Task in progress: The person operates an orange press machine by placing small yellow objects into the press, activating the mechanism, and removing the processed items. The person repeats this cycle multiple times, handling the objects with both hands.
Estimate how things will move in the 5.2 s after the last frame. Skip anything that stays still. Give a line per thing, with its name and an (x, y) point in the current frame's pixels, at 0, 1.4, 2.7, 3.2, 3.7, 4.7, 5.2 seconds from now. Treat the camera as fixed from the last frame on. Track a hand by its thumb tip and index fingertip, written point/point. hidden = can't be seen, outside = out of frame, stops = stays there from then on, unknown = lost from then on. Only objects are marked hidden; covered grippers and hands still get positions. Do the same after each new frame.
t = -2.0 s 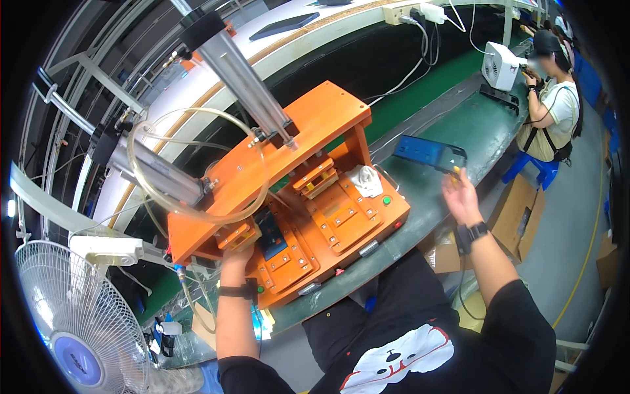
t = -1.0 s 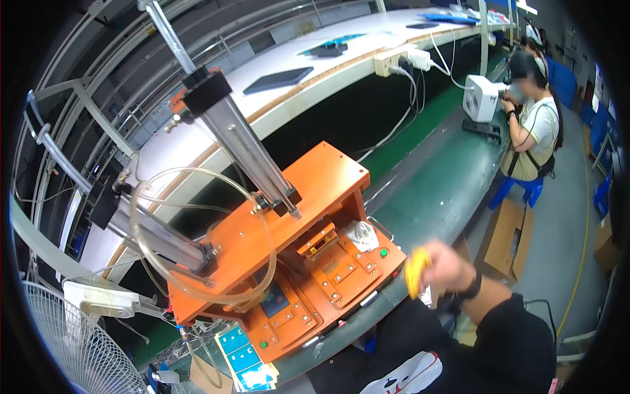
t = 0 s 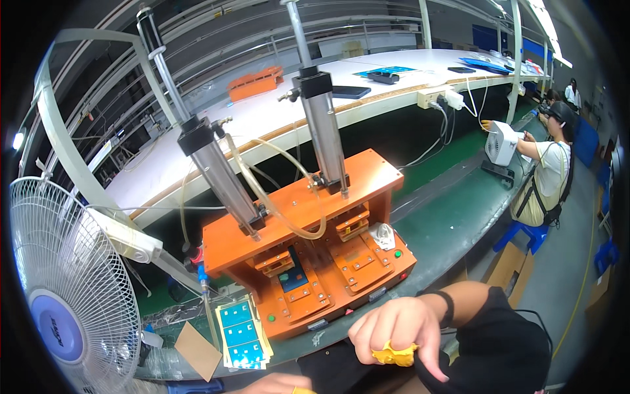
left hand: outside outside outside outside outside (405, 339)/(400, 338) (396, 332)/(399, 333)
right hand: (452, 378)/(412, 346) (449, 255)/(444, 253) (443, 256)/(441, 255) (442, 256)/(439, 254) (440, 257)/(438, 254) (354, 290)/(360, 294) (345, 294)/(355, 295)

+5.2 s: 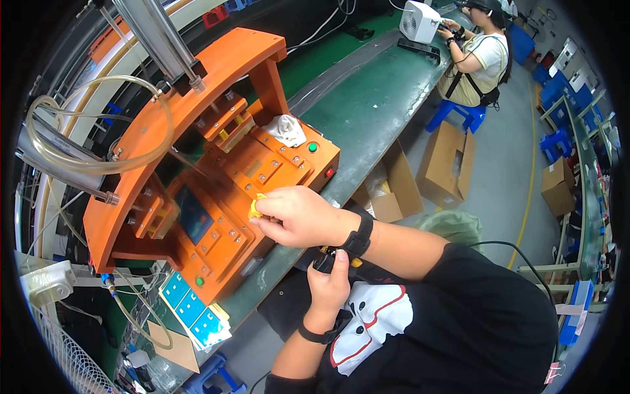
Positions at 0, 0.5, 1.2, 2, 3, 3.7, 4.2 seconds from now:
left hand: (343, 250)/(347, 248) (291, 256)/(317, 249) (277, 242)/(291, 231) (273, 247)/(279, 236) (220, 308)/(218, 297) (189, 291)/(184, 283) (198, 296)/(188, 289)
right hand: (257, 223)/(271, 220) (277, 234)/(274, 226) (324, 328)/(319, 301) (301, 324)/(304, 320) (328, 256)/(323, 246) (332, 77)/(326, 65) (323, 67)/(323, 61)

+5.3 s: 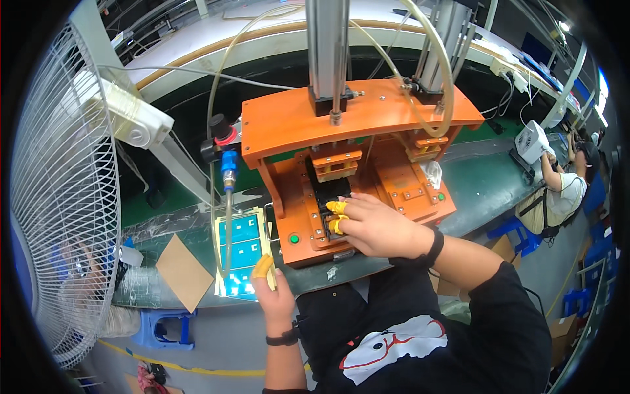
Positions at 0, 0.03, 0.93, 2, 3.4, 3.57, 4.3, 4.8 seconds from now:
black plastic phone frame: (333, 200) (332, 199) (338, 210) (338, 210) (334, 205) (335, 200) (469, 214) (469, 206)
blue adhesive film: (241, 281) (241, 281) (241, 281) (245, 280) (295, 318) (329, 295) (308, 185) (310, 185)
left hand: (277, 272)/(271, 260) (278, 272)/(272, 261) (304, 260)/(298, 242) (268, 289)/(255, 275) (272, 321)/(269, 309) (301, 279)/(298, 264) (287, 164)/(285, 149) (289, 168)/(284, 160)
right hand: (346, 239)/(343, 227) (344, 240)/(342, 225) (344, 318)/(340, 305) (290, 303)/(279, 287) (353, 232)/(360, 225) (357, 228)/(362, 225) (498, 241)/(493, 238) (495, 235)/(489, 234)

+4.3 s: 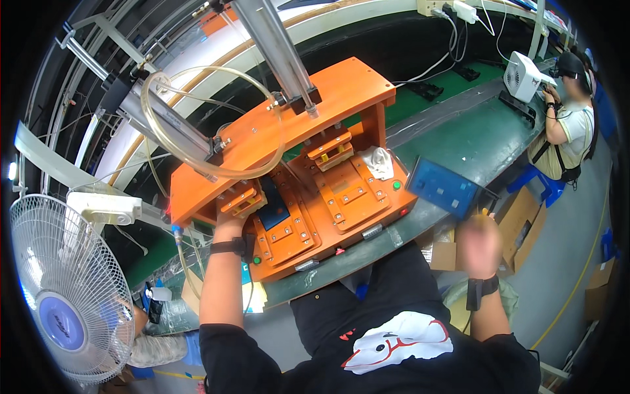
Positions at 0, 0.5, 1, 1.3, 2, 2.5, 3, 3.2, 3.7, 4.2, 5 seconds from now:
black plastic phone frame: (451, 189) (454, 177) (443, 144) (396, 128) hidden hidden hidden hidden hidden hidden hidden
black plastic phone frame: (425, 91) (425, 91) (425, 91) (425, 91) (440, 124) (450, 150) (279, 244) (273, 229) (272, 227) (270, 234) (270, 234)
blue adhesive film: (443, 187) (447, 173) (433, 140) hidden hidden hidden hidden hidden hidden hidden hidden
left hand: (249, 191)/(244, 178) (251, 195)/(246, 189) (262, 212)/(258, 201) (261, 265)/(255, 251) (258, 263)/(253, 248) (267, 257)/(259, 244) (266, 251)/(259, 239) (265, 251)/(258, 238) (266, 252)/(258, 239) (267, 275)/(257, 263) (266, 281)/(251, 273)
right hand: (493, 214)/(485, 212) (492, 205)/(484, 205) (472, 159)/(467, 159) (409, 121)/(406, 126) (422, 116)/(417, 111) (496, 142)/(485, 126) (328, 280)/(317, 275) (302, 254)/(293, 249) (288, 257)/(282, 230) (306, 305)/(302, 294) (293, 313)/(281, 303)

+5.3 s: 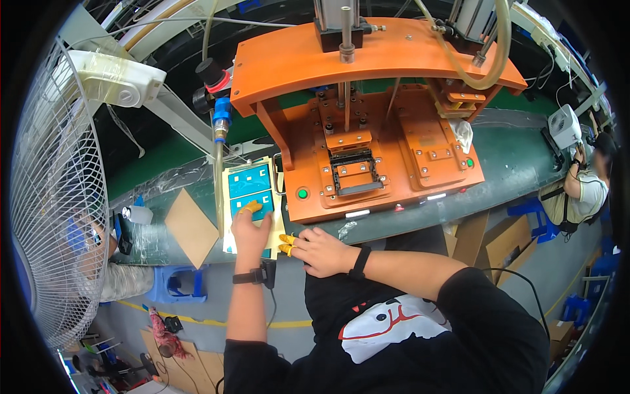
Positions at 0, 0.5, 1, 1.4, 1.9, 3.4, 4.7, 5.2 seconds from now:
black plastic phone frame: (353, 167) (353, 167) (358, 158) (446, 188) (491, 120) hidden hidden hidden
black plastic phone frame: hidden hidden hidden hidden hidden (499, 119) (347, 158) (347, 153)
blue adhesive film: (251, 205) (185, 211) (275, 288) (344, 194) (325, 155) (343, 144) hidden hidden
left hand: (269, 214)/(259, 210) (163, 216)/(165, 217) (238, 273)/(237, 270) (307, 166)/(305, 159) (300, 139)/(295, 125) (320, 167)/(313, 140) (292, 238)/(279, 224) (317, 216)/(307, 195)
right hand: (307, 267)/(295, 253) (302, 270)/(291, 255) (367, 204)/(371, 188) (485, 187)/(483, 175) (507, 147)/(500, 144) (509, 140)/(509, 131) (353, 202)/(355, 166) (351, 203)/(349, 167)

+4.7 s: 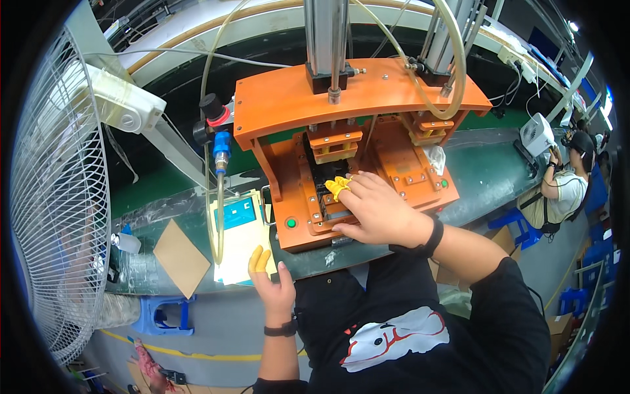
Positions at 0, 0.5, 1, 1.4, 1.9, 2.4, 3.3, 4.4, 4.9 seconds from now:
black plastic phone frame: (333, 187) (332, 182) (341, 192) (341, 192) (341, 192) (341, 192) (341, 192) (458, 205) (468, 162)
blue adhesive film: (236, 214) (236, 214) (236, 214) (236, 214) (254, 247) (275, 283) hidden (308, 220) (301, 188)
pale yellow backing sheet: (240, 238) (240, 238) (240, 238) (240, 238) (255, 262) (305, 296) (466, 326) hidden hidden
left hand: (281, 265)/(269, 252) (305, 243)/(295, 224) (295, 249)/(269, 221) (275, 267)/(256, 252) (264, 282)/(260, 276) (317, 302)/(307, 290) (343, 277)/(342, 267) (289, 193)/(287, 177) (289, 174)/(283, 168)
right hand: (339, 227)/(340, 194) (337, 228)/(335, 195) (353, 294)/(355, 277) (359, 285)/(363, 274) (319, 287)/(318, 283) (304, 289)/(306, 288) (469, 335)/(471, 336) (489, 200)/(480, 197) (487, 188)/(481, 186)

